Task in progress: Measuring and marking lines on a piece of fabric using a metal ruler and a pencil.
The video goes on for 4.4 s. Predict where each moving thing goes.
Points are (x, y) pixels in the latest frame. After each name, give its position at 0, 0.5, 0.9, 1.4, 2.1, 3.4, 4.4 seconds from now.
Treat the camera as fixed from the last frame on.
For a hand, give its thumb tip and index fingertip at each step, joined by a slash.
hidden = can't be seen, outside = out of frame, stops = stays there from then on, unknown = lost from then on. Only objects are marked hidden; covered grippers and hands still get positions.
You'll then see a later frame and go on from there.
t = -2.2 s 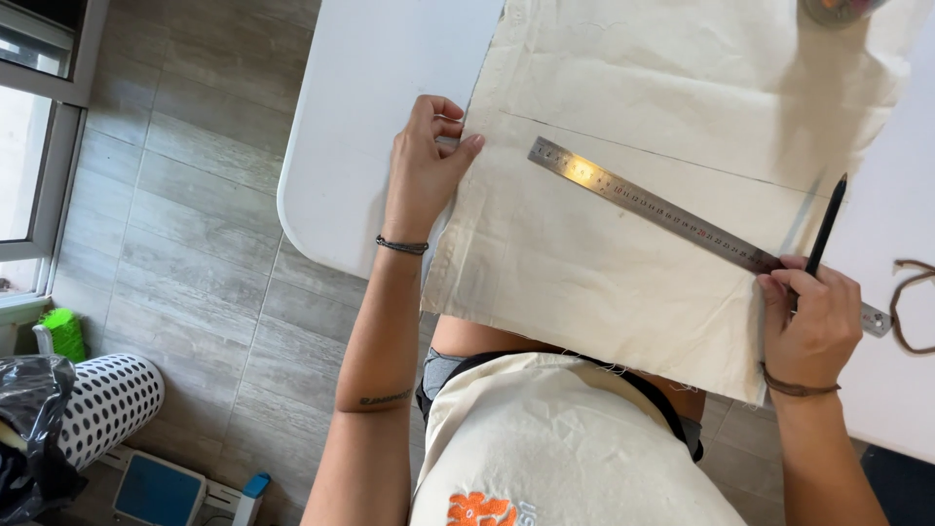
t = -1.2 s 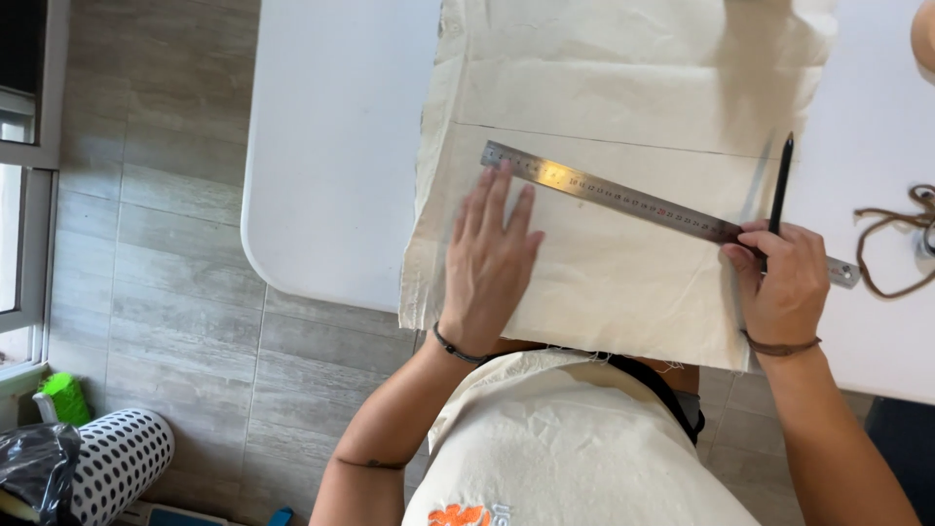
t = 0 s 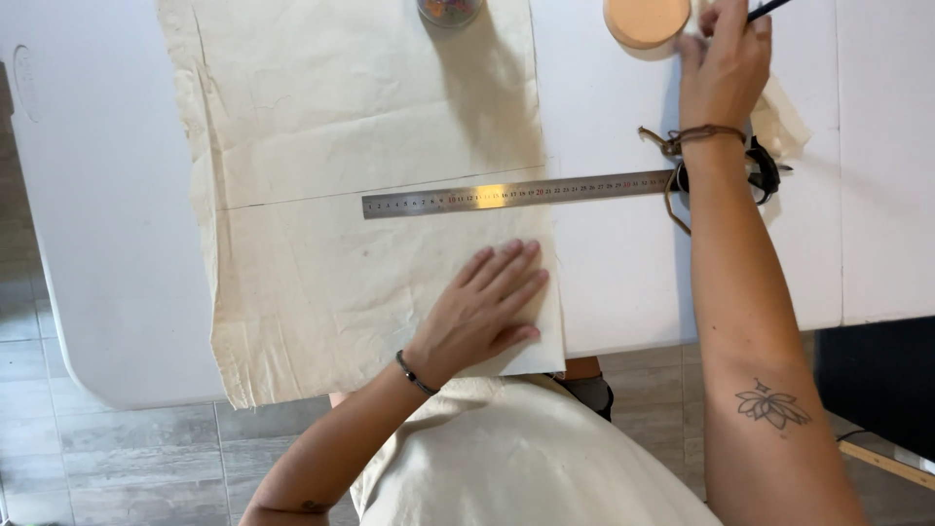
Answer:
black pencil: (768, 7) (747, 226) (610, 259) (486, 148) (464, 178) (461, 184) (640, 151)
small cream fabric strip: (774, 105) (692, 143) (441, 331) (428, 297) (429, 291) (434, 294) (431, 308)
left hand: (541, 330)/(542, 269) (534, 316)/(524, 237) (449, 278)/(451, 285) (385, 253)/(384, 234) (386, 264)/(393, 214) (408, 245)/(422, 210) (426, 263)/(403, 249)
right hand: (687, 36)/(714, 18) (615, 190)/(642, 240) (466, 312)/(518, 264) (446, 224)/(448, 217) (466, 219)/(458, 197) (458, 221)/(461, 205) (563, 234)/(618, 173)

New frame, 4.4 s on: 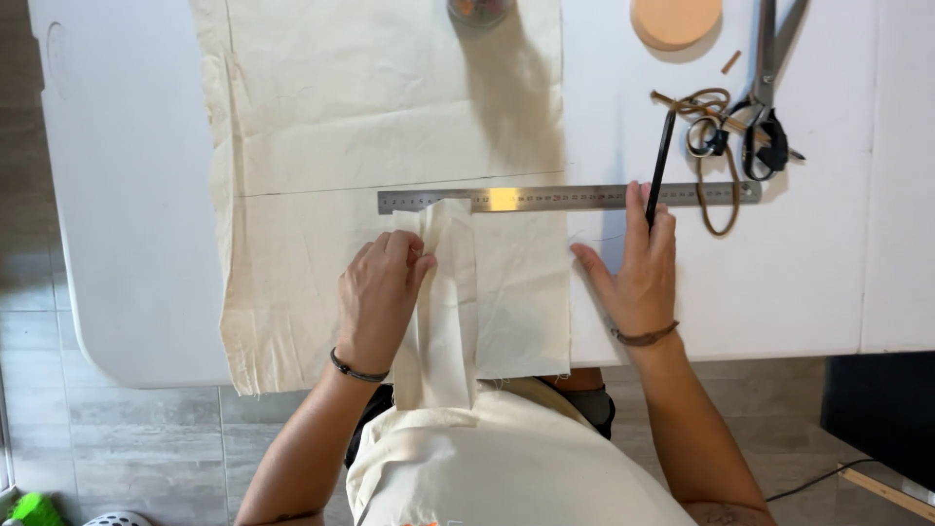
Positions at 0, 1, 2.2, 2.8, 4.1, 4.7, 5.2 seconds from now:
metal ruler: (567, 197) (583, 197) (548, 194) (539, 187) stops
black pencil: (660, 167) (927, 54) (600, 134) (637, 129) stops
small cream fabric strip: (438, 310) (719, 85) stops
black-handled scissors: (761, 102) outside hidden hidden hidden hidden hidden
brown cord: (710, 146) (846, 105) (789, 105) stops
left hand: (436, 265)/(414, 249) (591, 221)/(577, 213) (567, 277)/(564, 236) (558, 258)/(523, 199) (554, 254)/(537, 202) stops
right hand: (576, 245)/(636, 187) (860, 114)/(877, 82) (568, 199)/(591, 178) (590, 203)/(630, 177) stops

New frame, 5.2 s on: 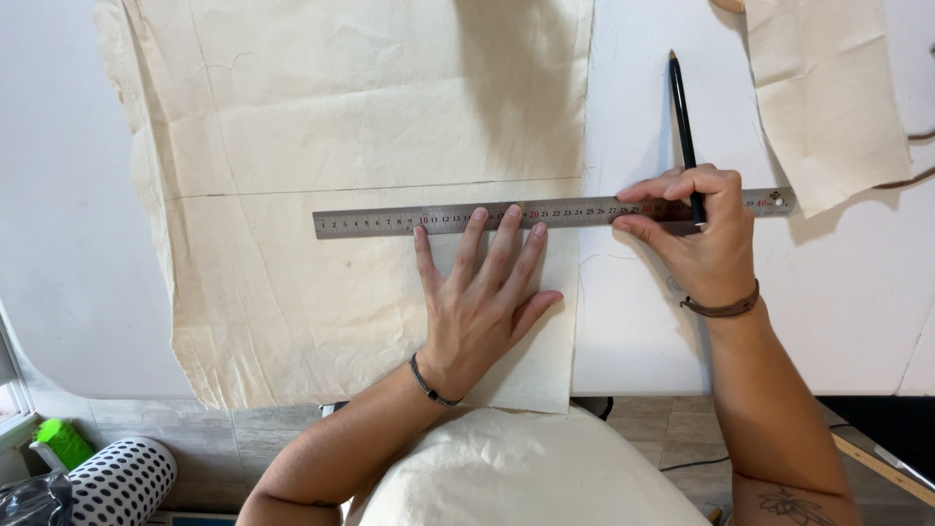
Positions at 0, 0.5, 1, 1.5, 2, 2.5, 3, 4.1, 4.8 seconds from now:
metal ruler: (554, 213) (553, 214) (552, 216) (543, 221) (541, 225) (572, 203) (587, 202) (525, 219) (529, 214)
black pencil: (687, 137) (686, 136) (687, 137) (715, 168) (317, 175) (328, 178) (340, 183) (540, 132) (531, 188)
left hand: (563, 292)/(546, 224) (563, 293)/(546, 226) (562, 296)/(544, 229) (561, 298)/(538, 232) (560, 293)/(537, 238) (571, 274)/(566, 244) (560, 266)/(568, 237) (552, 298)/(524, 233) (545, 293)/(528, 235)
right hand: (614, 220)/(670, 198) (612, 220)/(669, 198) (611, 220)/(670, 200) (818, 233)/(779, 155) (301, 196)/(277, 182) (305, 208)/(315, 203) (315, 203)/(322, 196) (492, 145)/(503, 143) (467, 198)/(469, 184)

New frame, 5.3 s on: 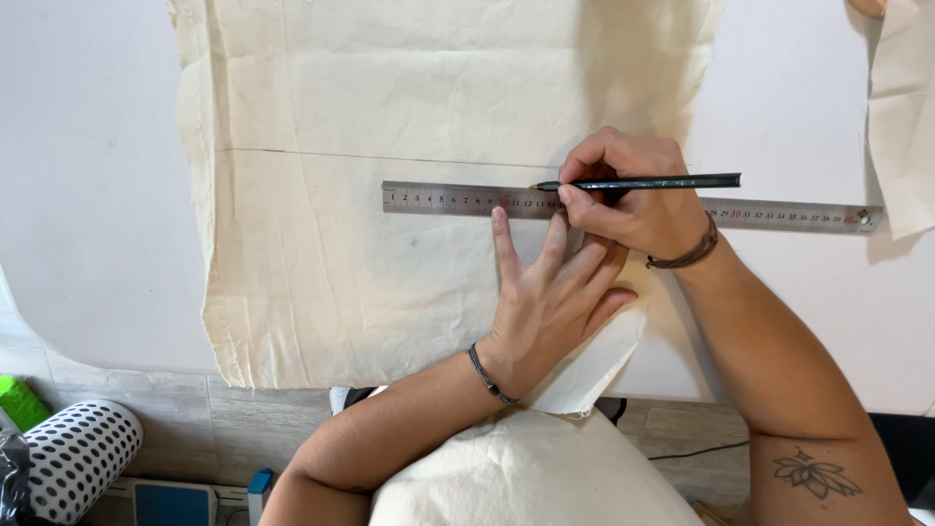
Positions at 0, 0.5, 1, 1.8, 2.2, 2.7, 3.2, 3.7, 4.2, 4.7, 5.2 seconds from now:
metal ruler: (631, 209) (630, 209) (629, 208) (625, 292) (624, 323) (614, 320) (620, 317) stops
black pencil: (637, 183) (639, 184) (636, 180) (661, 345) (674, 379) (671, 389) stops
left hand: (638, 294)/(622, 232) (636, 291)/(621, 233) (636, 293)/(622, 233) (610, 365)/(616, 302) (562, 358)/(554, 324) (566, 362)/(551, 321) (566, 359)/(559, 324) (567, 357)/(565, 323) (576, 361)/(562, 323) stops
right hand: (562, 186)/(566, 174) (561, 185)/(566, 174) (562, 185)/(566, 173) (581, 365)/(646, 296) (583, 372)/(657, 347) (586, 371)/(649, 366) (590, 372)/(651, 369) (593, 369)/(656, 367) (586, 371)/(660, 363) stops

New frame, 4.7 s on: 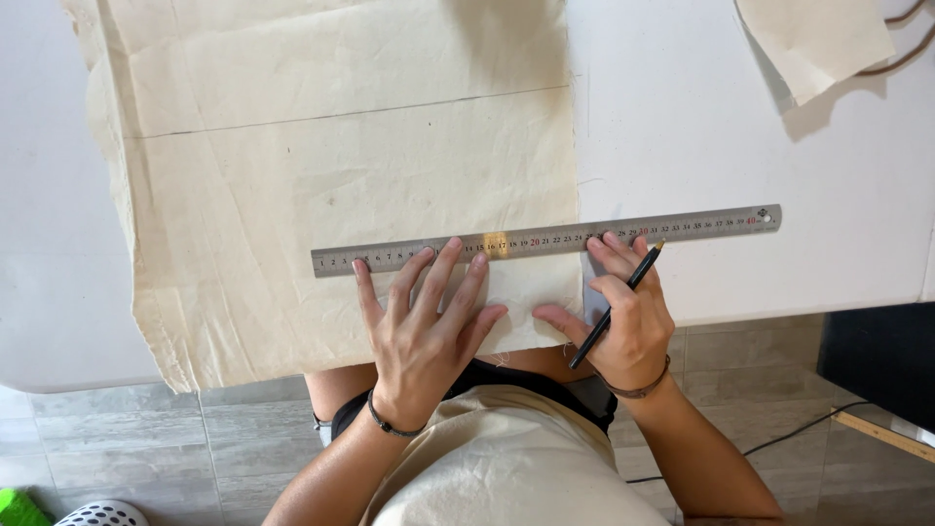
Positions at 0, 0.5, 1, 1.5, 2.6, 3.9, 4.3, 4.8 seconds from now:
black pencil: (615, 305) (614, 307) (617, 307) (616, 307) (573, 252) (538, 210) stops
left hand: (508, 302)/(484, 258) (506, 303)/(482, 262) (509, 303)/(485, 261) (508, 302)/(483, 261) (500, 313)/(474, 267) (499, 311)/(473, 267) (499, 313)/(474, 268) (467, 308)/(421, 266)
right hand: (530, 313)/(594, 285) (530, 312)/(591, 286) (532, 312)/(594, 286) (534, 314)/(594, 286) (552, 243)/(515, 206) (475, 233)/(480, 221) stops

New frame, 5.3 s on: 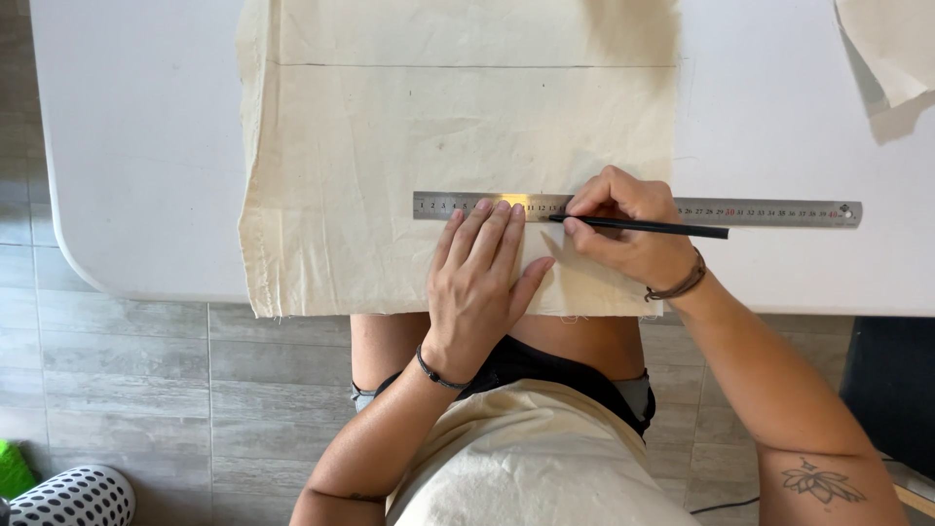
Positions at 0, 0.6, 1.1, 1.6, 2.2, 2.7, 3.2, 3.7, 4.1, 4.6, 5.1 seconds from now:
metal ruler: (637, 210) (639, 206) (640, 203) (640, 203) (633, 202) (615, 209) (610, 207) (610, 206) (608, 205) (601, 205) (609, 210)
black pencil: (637, 225) (630, 235) (632, 234) (632, 233) (654, 211) (498, 130) (489, 147) (489, 154) (491, 155) (446, 168) (447, 162)
left hand: (554, 254)/(519, 209) (555, 259)/(519, 208) (554, 257)/(520, 205) (553, 255)/(519, 206) (551, 255)/(526, 208) (544, 259)/(524, 214) (545, 257)/(526, 226) (543, 257)/(524, 228) (543, 255)/(523, 226) (540, 252)/(518, 240) (539, 253)/(519, 238)
right hand: (567, 221)/(576, 213) (565, 228)/(573, 220) (565, 228)/(573, 221) (564, 229)/(570, 222) (578, 217)/(584, 208) (451, 161)/(444, 152) (444, 172)/(445, 166) (443, 178)/(443, 172) (444, 179)/(444, 172) (412, 187)/(420, 182) (411, 188)/(421, 182)

